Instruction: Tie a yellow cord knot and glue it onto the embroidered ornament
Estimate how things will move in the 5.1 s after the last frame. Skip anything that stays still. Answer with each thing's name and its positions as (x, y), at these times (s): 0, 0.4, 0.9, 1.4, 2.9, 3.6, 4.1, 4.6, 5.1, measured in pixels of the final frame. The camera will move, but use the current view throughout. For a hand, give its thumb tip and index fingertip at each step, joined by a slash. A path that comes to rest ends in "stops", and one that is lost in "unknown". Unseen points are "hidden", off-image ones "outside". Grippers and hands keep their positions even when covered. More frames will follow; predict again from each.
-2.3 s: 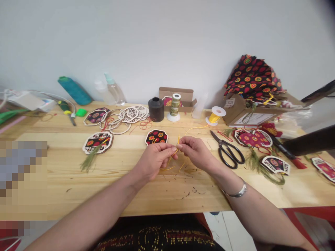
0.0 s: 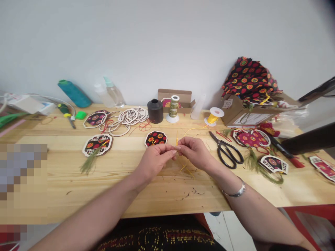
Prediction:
yellow cord: (177, 148) (174, 146) (169, 147) (173, 145) (177, 147) (177, 147) (180, 147) (180, 147) (177, 146)
left hand: (177, 151)/(180, 150) (174, 147)/(175, 149) (172, 143)/(172, 147) (173, 145)/(173, 148) (177, 148)/(177, 152) (178, 150)/(175, 150) (175, 155)/(183, 153) (176, 156)/(183, 153) (179, 154)/(176, 142)
right hand: (175, 146)/(178, 150) (178, 145)/(175, 148) (172, 159)/(173, 161) (180, 143)/(179, 149) (177, 145)/(182, 150) (179, 143)/(182, 149) (181, 140)/(182, 147) (179, 141)/(183, 147) (177, 145)/(180, 150)

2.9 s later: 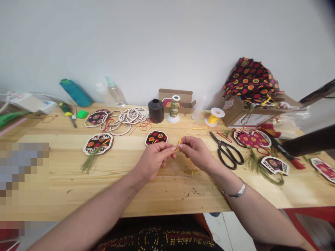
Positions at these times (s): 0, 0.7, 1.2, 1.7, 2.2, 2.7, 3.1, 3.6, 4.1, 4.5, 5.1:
yellow cord: (177, 146) (177, 147) (180, 147) (180, 147) (178, 146) (177, 147) (177, 148) (177, 148) (172, 147) (170, 148) (175, 146)
left hand: (177, 148)/(177, 152) (178, 149)/(176, 150) (176, 155)/(183, 153) (176, 156)/(183, 153) (179, 154)/(176, 141) (178, 150)/(178, 148) (178, 151)/(180, 152) (178, 151)/(179, 152) (174, 144)/(173, 146) (173, 143)/(171, 150) (176, 147)/(176, 150)
right hand: (177, 145)/(182, 150) (180, 143)/(183, 149) (181, 140)/(183, 147) (179, 140)/(183, 146) (177, 145)/(181, 149) (177, 146)/(180, 151) (176, 147)/(180, 152) (177, 146)/(178, 150) (176, 150)/(178, 154) (167, 177)/(171, 177) (174, 145)/(175, 147)

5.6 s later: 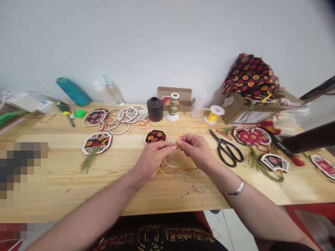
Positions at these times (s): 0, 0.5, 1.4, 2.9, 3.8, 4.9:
yellow cord: (177, 146) (178, 146) (177, 145) (178, 145) (175, 144) (180, 138)
left hand: (177, 146)/(178, 147) (178, 147)/(179, 148) (177, 147)/(179, 147) (178, 147)/(177, 152) (175, 145)/(175, 146) (148, 170)/(150, 159)

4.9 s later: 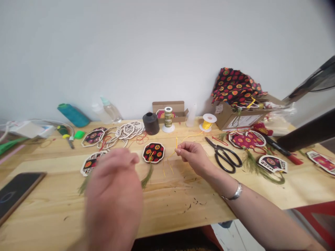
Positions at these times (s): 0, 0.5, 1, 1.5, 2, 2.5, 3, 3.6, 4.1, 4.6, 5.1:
yellow cord: (176, 150) (175, 150) (176, 151) (169, 149) (165, 148) (170, 154) stops
right hand: (175, 150)/(179, 154) (175, 152)/(178, 154) (175, 152)/(178, 154) (169, 149)/(171, 152) (166, 149)/(169, 151) (172, 154)/(173, 155) stops

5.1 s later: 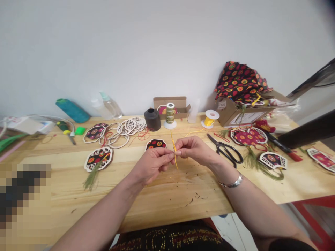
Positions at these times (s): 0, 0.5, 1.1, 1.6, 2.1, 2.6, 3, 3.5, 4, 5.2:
yellow cord: (175, 151) (175, 152) (172, 148) (172, 148) (171, 148) (169, 147) (165, 149) (170, 147) (173, 148) (173, 149)
left hand: (176, 154)/(177, 157) (176, 154)/(177, 156) (171, 150)/(172, 151) (170, 148)/(171, 149) (171, 148)/(172, 150) (169, 146)/(169, 147) (166, 146)/(167, 148) (170, 148)/(172, 150) (173, 150)/(174, 155) (173, 150)/(175, 150)
right hand: (175, 153)/(176, 154) (175, 152)/(176, 153) (174, 149)/(172, 150) (172, 145)/(180, 156) (171, 149)/(175, 155) (173, 147)/(177, 153) (163, 178)/(167, 176) (169, 147)/(168, 147) (171, 145)/(176, 150) (172, 147)/(177, 152)

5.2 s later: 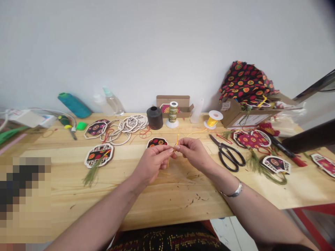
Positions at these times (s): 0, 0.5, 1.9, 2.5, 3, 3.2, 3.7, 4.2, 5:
left hand: (175, 150)/(177, 150) (179, 155)/(179, 157) (175, 151)/(176, 151) (176, 153)/(178, 153) (171, 144)/(171, 147) (170, 144)/(171, 148) (170, 146)/(169, 149) (176, 151)/(176, 151) (173, 149)/(174, 150)
right hand: (174, 146)/(179, 152) (178, 143)/(180, 148) (175, 148)/(178, 153) (174, 148)/(178, 152) (176, 145)/(181, 153) (171, 157)/(174, 159) (171, 162)/(174, 165) (176, 144)/(180, 149) (172, 148)/(173, 149)

